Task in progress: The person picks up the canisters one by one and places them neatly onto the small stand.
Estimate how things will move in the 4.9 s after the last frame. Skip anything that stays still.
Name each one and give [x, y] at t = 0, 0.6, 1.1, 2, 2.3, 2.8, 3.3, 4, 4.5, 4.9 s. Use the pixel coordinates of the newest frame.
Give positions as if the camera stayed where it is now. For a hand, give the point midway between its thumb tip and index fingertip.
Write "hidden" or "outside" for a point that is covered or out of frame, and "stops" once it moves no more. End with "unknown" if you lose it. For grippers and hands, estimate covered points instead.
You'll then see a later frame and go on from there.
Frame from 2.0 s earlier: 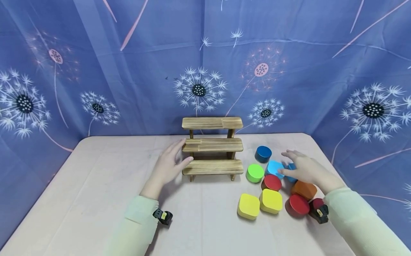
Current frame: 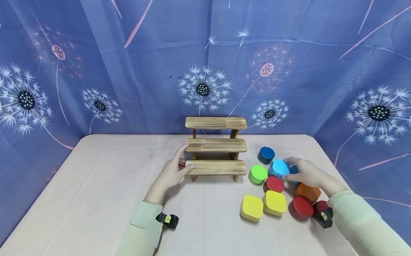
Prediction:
light blue square canister: [279, 169] [280, 166] [280, 161] [272, 149] [270, 143] [266, 134] [259, 127] [250, 120] [240, 116] [233, 115]
right hand: [284, 170] [286, 165] [286, 160] [279, 148] [276, 140] [273, 131] [266, 124] [257, 115] [247, 111] [240, 110]

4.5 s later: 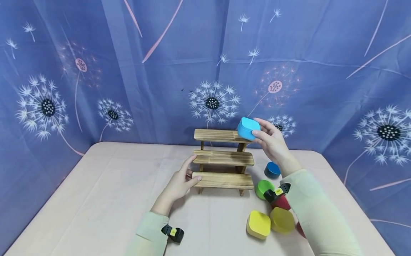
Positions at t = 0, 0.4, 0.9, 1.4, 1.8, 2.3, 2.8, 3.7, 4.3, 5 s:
light blue square canister: [249, 129] [241, 128] [232, 125] [219, 123] [216, 125] [213, 126] [210, 127] [208, 129] stops
right hand: [255, 124] [248, 123] [238, 120] [226, 118] [222, 120] [218, 122] [215, 122] [216, 126] stops

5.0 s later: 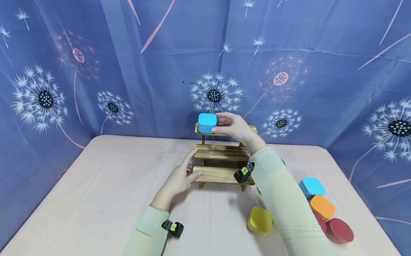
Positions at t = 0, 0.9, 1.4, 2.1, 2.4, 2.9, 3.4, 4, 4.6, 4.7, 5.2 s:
right hand: [216, 121] [226, 119] [235, 126] [258, 139] [268, 144] [282, 152] [293, 162] [307, 168] [308, 175] [309, 175] [313, 180]

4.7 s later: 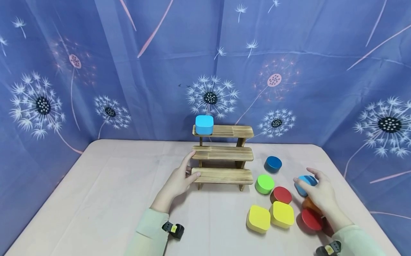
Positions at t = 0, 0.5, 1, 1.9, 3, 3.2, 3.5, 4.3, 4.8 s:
light blue square canister: [306, 186] [306, 186] [309, 187] [306, 177] [293, 162] [290, 159] [285, 153] [264, 142] [256, 136]
right hand: [304, 173] [309, 177] [311, 181] [307, 171] [292, 156] [289, 154] [285, 148] [265, 138] [258, 132]

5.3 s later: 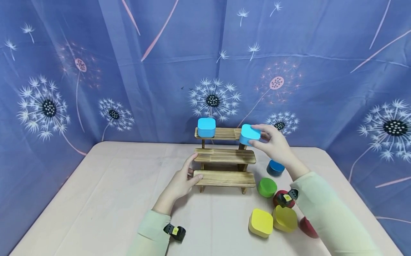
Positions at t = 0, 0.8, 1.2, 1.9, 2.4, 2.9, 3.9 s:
light blue square canister: [250, 135] [238, 131] [232, 130] [227, 129] [223, 128] stops
right hand: [253, 133] [243, 127] [236, 126] [232, 127] [229, 129] [228, 130] [237, 132]

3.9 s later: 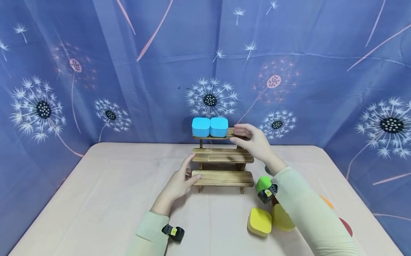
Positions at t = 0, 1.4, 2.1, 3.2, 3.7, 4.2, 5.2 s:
green round canister: [265, 185] [265, 185] [265, 185] [265, 187] [266, 184] [267, 175] [269, 156]
right hand: [234, 132] [265, 161] [266, 176] [265, 184] [267, 181] [267, 173] [268, 152]

